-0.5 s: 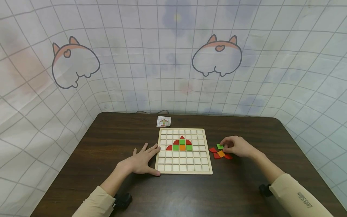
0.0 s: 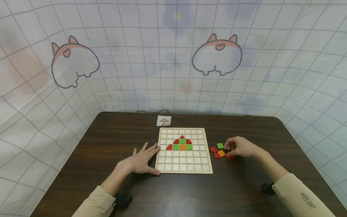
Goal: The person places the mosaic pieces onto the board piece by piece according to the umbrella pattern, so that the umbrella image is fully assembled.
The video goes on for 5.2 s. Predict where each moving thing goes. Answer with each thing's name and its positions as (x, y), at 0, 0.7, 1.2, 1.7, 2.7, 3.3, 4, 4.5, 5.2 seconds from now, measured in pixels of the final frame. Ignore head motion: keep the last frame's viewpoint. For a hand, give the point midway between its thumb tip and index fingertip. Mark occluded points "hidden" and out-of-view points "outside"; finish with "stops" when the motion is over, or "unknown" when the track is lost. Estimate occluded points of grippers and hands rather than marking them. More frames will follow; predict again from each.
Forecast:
red quarter-circle tile: (229, 156) (230, 150) (231, 148) (230, 147) (228, 147) (222, 143) (205, 143) (197, 146) (195, 147)
right hand: (223, 151) (225, 149) (227, 147) (226, 145) (224, 146) (218, 143) (203, 144) (195, 146) (195, 146)

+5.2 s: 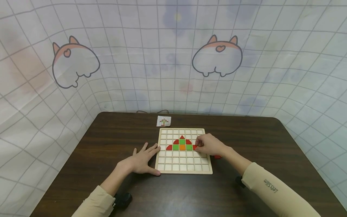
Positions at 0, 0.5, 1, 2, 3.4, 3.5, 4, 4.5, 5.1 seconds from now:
green square tile: hidden hidden hidden (220, 145) (201, 146) (198, 147) (188, 151) (183, 153) (183, 154)
right hand: (195, 147) (198, 145) (210, 142) (218, 145) (200, 146) (197, 146) (188, 150) (183, 152) (183, 152)

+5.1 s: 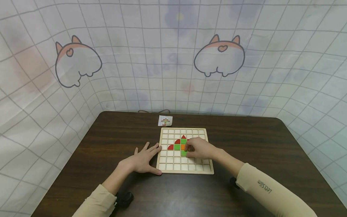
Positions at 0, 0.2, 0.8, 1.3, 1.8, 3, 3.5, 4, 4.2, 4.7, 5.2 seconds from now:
orange square tile: (222, 155) (222, 155) (222, 155) (222, 155) (222, 154) (221, 152) (219, 149) (206, 151) (201, 153) (191, 157) (184, 160)
right hand: (185, 152) (186, 151) (201, 148) (214, 149) (221, 152) (221, 151) (218, 149) (206, 152) (201, 152) (192, 156) (186, 158)

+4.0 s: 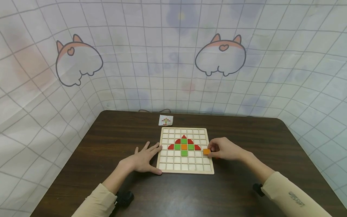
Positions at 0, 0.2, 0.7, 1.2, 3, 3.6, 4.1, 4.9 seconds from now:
orange square tile: (207, 151) (201, 152) (191, 156) (185, 159) stops
right hand: (207, 151) (202, 152) (192, 155) (187, 158) (191, 156) (209, 146) (212, 147) (213, 145)

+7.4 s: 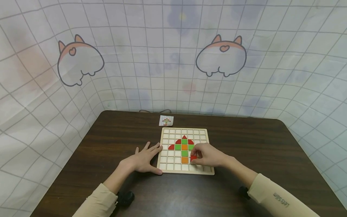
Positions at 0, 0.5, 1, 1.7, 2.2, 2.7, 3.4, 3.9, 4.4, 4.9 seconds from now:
red quarter-circle tile: (194, 157) (187, 163) (185, 166) stops
right hand: (191, 158) (184, 162) (183, 165) (185, 164) (196, 157) (210, 151) (216, 154) (217, 155) (215, 156) (217, 152)

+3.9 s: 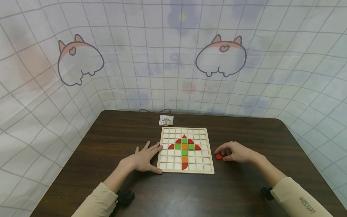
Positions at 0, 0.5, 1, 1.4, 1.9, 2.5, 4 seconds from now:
red quarter-circle tile: (219, 157) (218, 157) (218, 154) (219, 153) (218, 152) (214, 150) (183, 162)
right hand: (216, 154) (215, 155) (216, 152) (215, 150) (215, 152) (212, 150) (183, 161)

